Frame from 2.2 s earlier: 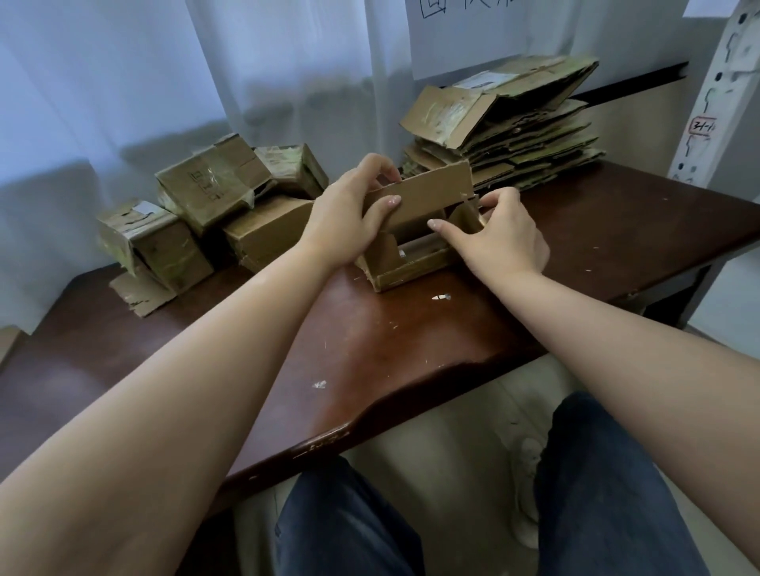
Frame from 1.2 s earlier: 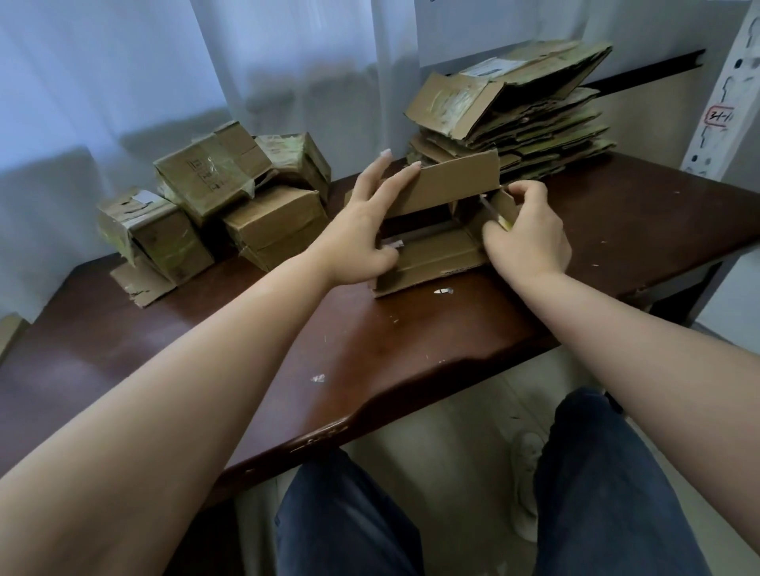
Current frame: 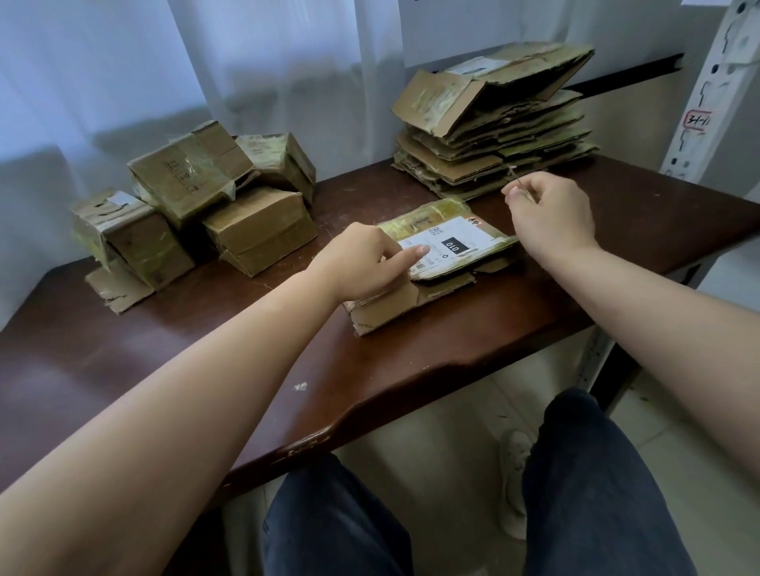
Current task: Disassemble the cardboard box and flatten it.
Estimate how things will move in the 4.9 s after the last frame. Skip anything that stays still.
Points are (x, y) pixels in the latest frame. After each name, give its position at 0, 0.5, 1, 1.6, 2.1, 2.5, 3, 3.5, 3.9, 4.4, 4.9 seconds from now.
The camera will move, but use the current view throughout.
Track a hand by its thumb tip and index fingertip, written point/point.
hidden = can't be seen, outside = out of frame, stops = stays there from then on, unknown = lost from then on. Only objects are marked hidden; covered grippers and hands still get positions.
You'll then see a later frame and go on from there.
small cardboard box with white shipping label: (430, 255) (412, 251) (402, 267) (400, 270) (408, 256) (402, 250) (397, 136) (470, 17) (475, 79) (477, 141) (474, 146)
yellow utility knife: hidden (478, 204) (416, 254) (416, 253) (474, 214) (464, 253) (476, 139) outside (541, 31) (516, 111) (511, 113)
left hand: (426, 248)/(394, 274) (371, 255)/(384, 241) (405, 273)/(375, 228) (407, 270)/(377, 233) (376, 254)/(314, 214) (387, 288)/(333, 247) (378, 166)/(317, 97) outside (485, 58)/(433, 68) (496, 126)/(471, 102) (491, 132)/(467, 114)
right hand: (517, 183)/(504, 189) (477, 219)/(481, 224) (404, 252)/(399, 223) (402, 254)/(399, 230) (473, 210)/(480, 212) (439, 256)/(491, 232) (445, 125)/(502, 99) outside (530, 32)/(554, 31) (517, 109)/(505, 94) (512, 116)/(497, 109)

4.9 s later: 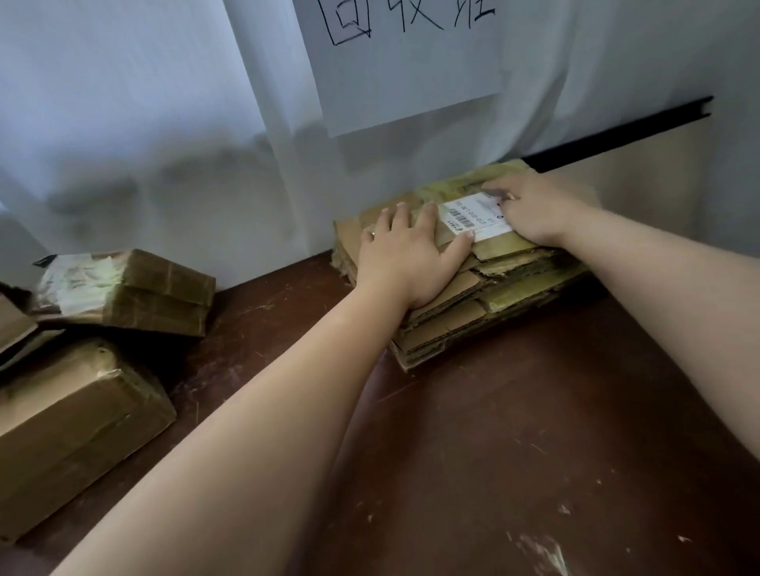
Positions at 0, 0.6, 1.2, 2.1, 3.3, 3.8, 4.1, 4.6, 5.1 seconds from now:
small cardboard box with white shipping label: (451, 223) (455, 221) (456, 190) (468, 156) stops
taped cardboard box with red-marked label: outside outside outside outside outside outside outside outside (247, 521)
yellow utility knife: (496, 194) (499, 186) (522, 184) (362, 215) (120, 385) (85, 422) (83, 423) (62, 261) (439, 395)
left hand: (465, 231)/(430, 199) (469, 230)/(418, 203) (464, 197)/(419, 187) (235, 328)/(219, 247) outside outside outside unknown
right hand: (498, 199)/(476, 187) (513, 185)/(506, 175) (532, 179)/(518, 164) (345, 223)/(371, 233) (76, 400)/(142, 388) (35, 438)/(106, 413) (27, 437)/(103, 403) outside/(90, 204) (414, 388)/(418, 443)

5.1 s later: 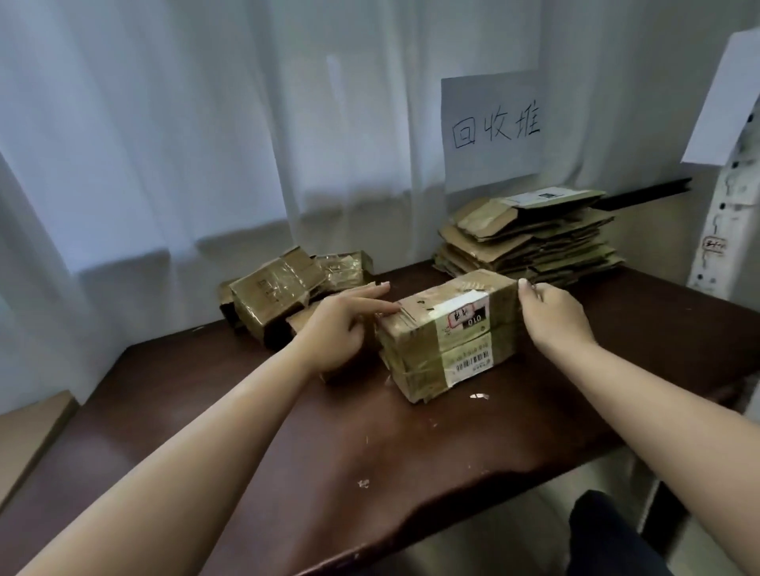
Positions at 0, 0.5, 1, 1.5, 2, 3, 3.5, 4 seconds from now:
taped cardboard box with red-marked label: (451, 333) (453, 329) (457, 326) (459, 325) (461, 327) (460, 325) (464, 322) (460, 331)
yellow utility knife: (531, 283) (539, 311) (532, 325) (531, 322) (527, 322) (486, 349) (451, 376) (503, 370)
left hand: (349, 324)/(396, 305) (458, 311)/(465, 280) (471, 298)/(472, 277) (476, 297)/(479, 279) (485, 298)/(482, 282) (469, 290)/(467, 280) (469, 293)/(469, 282) (471, 315)/(474, 290)
right hand: (524, 277)/(519, 307) (528, 311)/(543, 301) (535, 324)/(531, 327) (531, 318)/(532, 322) (522, 317)/(524, 324) (478, 343)/(478, 343) (448, 368)/(453, 366) (499, 360)/(500, 377)

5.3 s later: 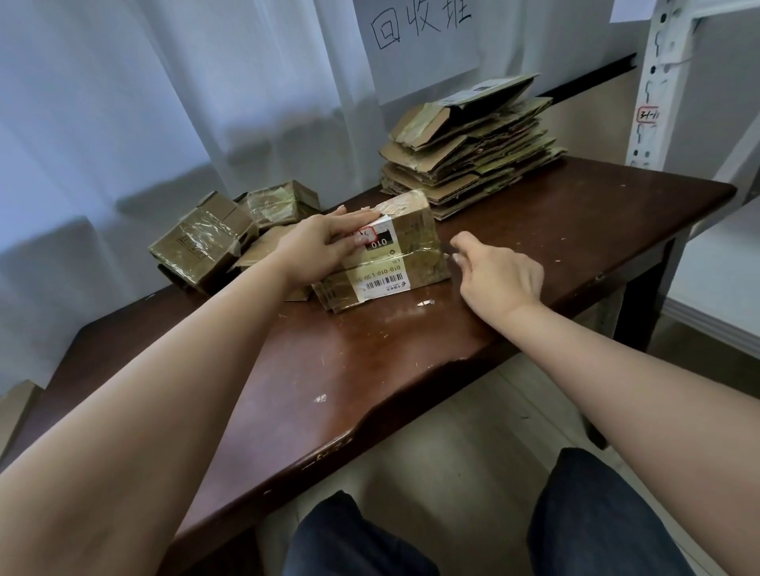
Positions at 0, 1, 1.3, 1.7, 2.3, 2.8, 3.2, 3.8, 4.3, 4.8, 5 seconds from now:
taped cardboard box with red-marked label: (382, 253) (407, 248) (408, 248) (407, 248) (409, 248) (405, 258) (410, 251) (402, 247) (402, 248) (407, 262) (414, 260)
yellow utility knife: (455, 257) (480, 275) (455, 290) (445, 289) (439, 292) (481, 258) (473, 236) (471, 236) (429, 270) (450, 313) (453, 312)
left hand: (366, 236)/(377, 208) (417, 224)/(395, 216) (410, 219)/(395, 209) (417, 220)/(393, 209) (418, 240)/(388, 213) (358, 267)/(371, 223) (387, 281)/(370, 221) (385, 232)/(368, 213) (384, 224)/(374, 220) (392, 242)/(371, 218) (398, 290)/(376, 221)
right hand: (465, 246)/(454, 240) (472, 272)/(470, 259) (448, 288)/(447, 276) (441, 289)/(443, 279) (448, 308)/(442, 286) (472, 256)/(479, 245) (439, 263)/(469, 199) (431, 258)/(465, 219) (423, 296)/(422, 247) (425, 334)/(450, 317) (426, 317)/(445, 313)

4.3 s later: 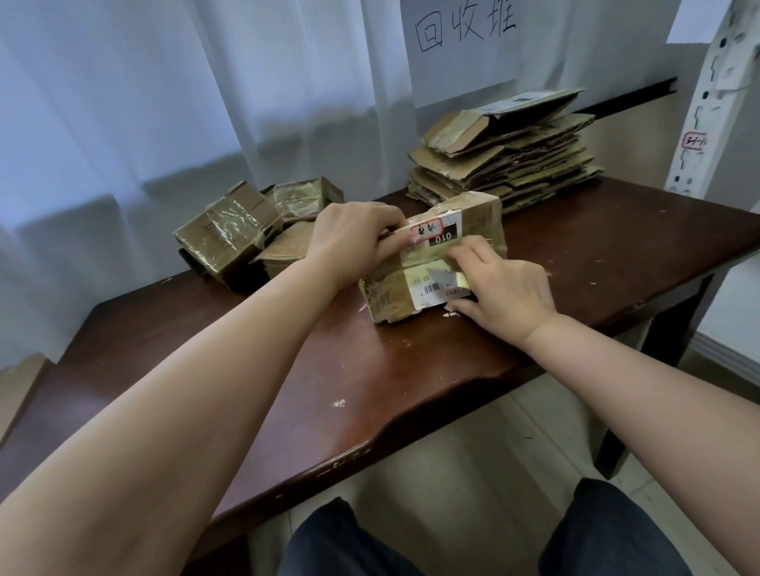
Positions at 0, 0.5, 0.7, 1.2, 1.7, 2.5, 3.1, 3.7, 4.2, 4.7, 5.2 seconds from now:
taped cardboard box with red-marked label: (432, 255) (438, 271) (445, 269) (435, 261) (426, 245) (420, 243) (425, 245) (432, 237) (429, 248) (431, 263) (410, 285)
yellow utility knife: (457, 280) (477, 328) (481, 327) (502, 228) (490, 230) (497, 224) (507, 222) (523, 231) (547, 230) (599, 187) (485, 212)
left hand: (418, 229)/(406, 224) (425, 248)/(403, 222) (425, 299)/(408, 225) (427, 256)/(424, 211) (399, 198)/(363, 179) (393, 199)/(382, 201) (377, 199)/(374, 189) (389, 252)/(372, 185) (341, 271)/(346, 190) (333, 266)/(360, 222) (323, 224)/(344, 233)
right hand: (449, 306)/(452, 256) (450, 346)/(477, 332) (452, 329)/(471, 327) (465, 243)/(512, 192) (445, 246)/(509, 198) (467, 230)/(512, 200) (490, 226)/(492, 211) (495, 231)/(500, 216) (510, 224)/(506, 230) (569, 177)/(542, 205) (440, 185)/(444, 236)

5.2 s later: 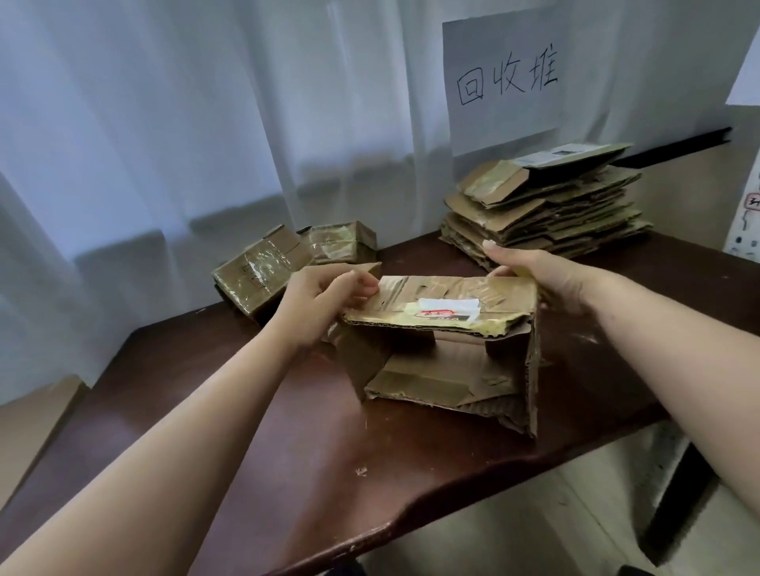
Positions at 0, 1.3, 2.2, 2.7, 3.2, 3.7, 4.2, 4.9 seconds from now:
taped cardboard box with red-marked label: (442, 344) (497, 351) (527, 355) (504, 369) (503, 382) (488, 379) (475, 367) (471, 346)
yellow utility knife: (525, 273) hidden (558, 258) (579, 254) (562, 294) (515, 312) (503, 337) (506, 302)
left hand: (356, 278)/(376, 287) (452, 285)/(474, 295) (464, 280)/(479, 290) (467, 313)/(437, 307) (462, 314)/(428, 299) (489, 370)/(451, 316) (499, 367)/(452, 322) (473, 331)/(445, 305)
right hand: (478, 244)/(479, 293) (487, 275)/(479, 307) (538, 215)/(535, 264) (531, 266)/(537, 288) (536, 302)/(549, 292) (504, 310)/(489, 294) (493, 336)/(485, 306) (513, 304)/(502, 291)

